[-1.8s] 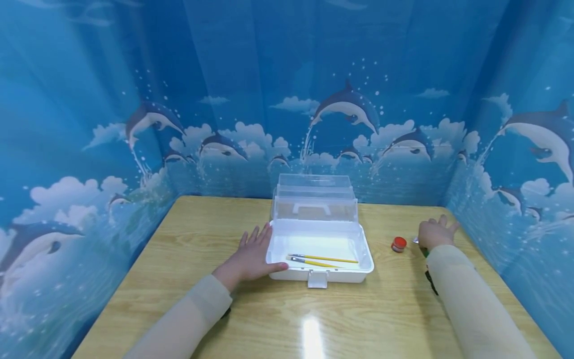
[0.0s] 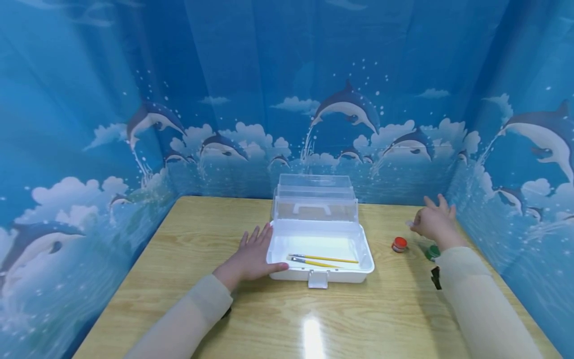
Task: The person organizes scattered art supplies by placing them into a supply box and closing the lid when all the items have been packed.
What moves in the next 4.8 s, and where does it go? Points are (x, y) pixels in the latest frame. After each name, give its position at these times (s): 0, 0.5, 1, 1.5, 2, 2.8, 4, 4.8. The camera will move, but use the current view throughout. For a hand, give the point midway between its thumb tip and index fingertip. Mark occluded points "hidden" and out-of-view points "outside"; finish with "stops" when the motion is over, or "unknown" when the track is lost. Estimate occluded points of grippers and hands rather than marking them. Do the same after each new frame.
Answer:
yellow ochre paint tube: (412, 223) (405, 217) (392, 210) (377, 205) (365, 209) (345, 216) (341, 227) (345, 228)
right hand: (412, 229) (405, 224) (392, 216) (379, 212) unknown

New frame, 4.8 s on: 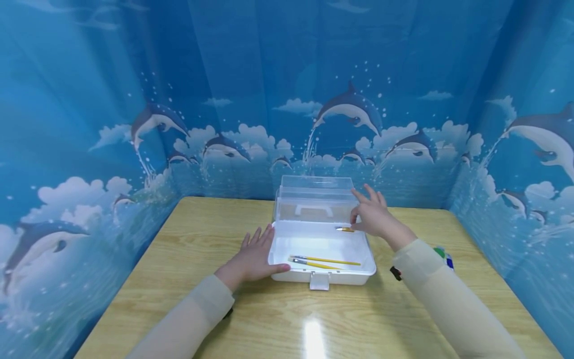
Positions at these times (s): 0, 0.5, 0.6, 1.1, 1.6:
right hand: (352, 229) (359, 230) (362, 230) (373, 233) (385, 237)

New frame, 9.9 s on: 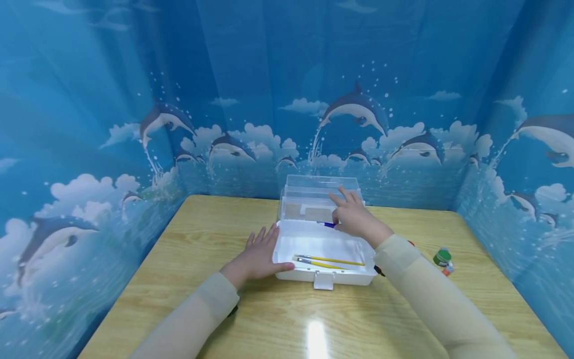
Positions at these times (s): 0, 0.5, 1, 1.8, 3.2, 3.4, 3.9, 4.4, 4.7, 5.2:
right hand: (335, 230) (335, 231) (342, 229) (366, 233) (420, 255) (427, 263) (436, 275) (444, 280) (441, 281) (438, 280)

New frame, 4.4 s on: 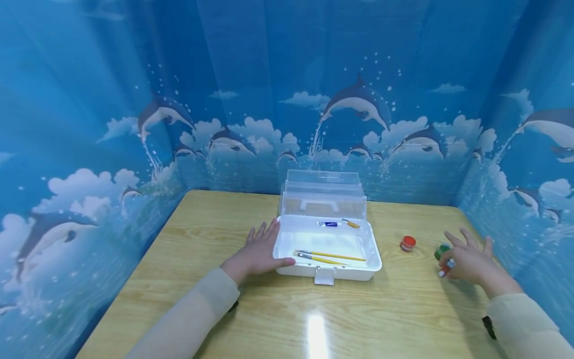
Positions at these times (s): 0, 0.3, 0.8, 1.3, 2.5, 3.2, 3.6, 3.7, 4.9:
orange-red paint tube: (446, 269) (445, 269) (440, 268) (434, 269) (416, 250) (397, 232) (381, 221) (378, 219) (334, 208)
right hand: (445, 276) (442, 277) (439, 276) (436, 276) (419, 258) (396, 238) (382, 227) (379, 226) (336, 214)

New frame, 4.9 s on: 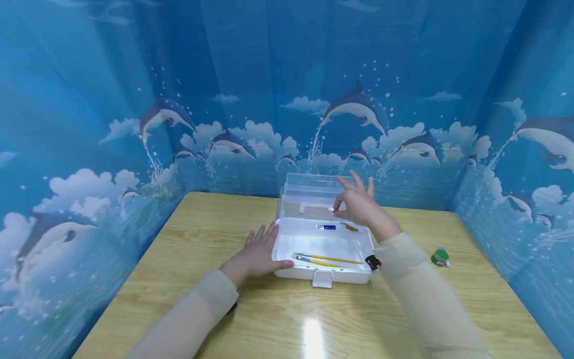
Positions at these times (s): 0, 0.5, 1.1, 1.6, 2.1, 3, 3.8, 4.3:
orange-red paint tube: (334, 210) (324, 211) (314, 216) (310, 221) (310, 224) stops
right hand: (335, 216) (325, 216) (315, 222) (310, 226) (310, 227) (329, 223) (368, 225) (399, 232)

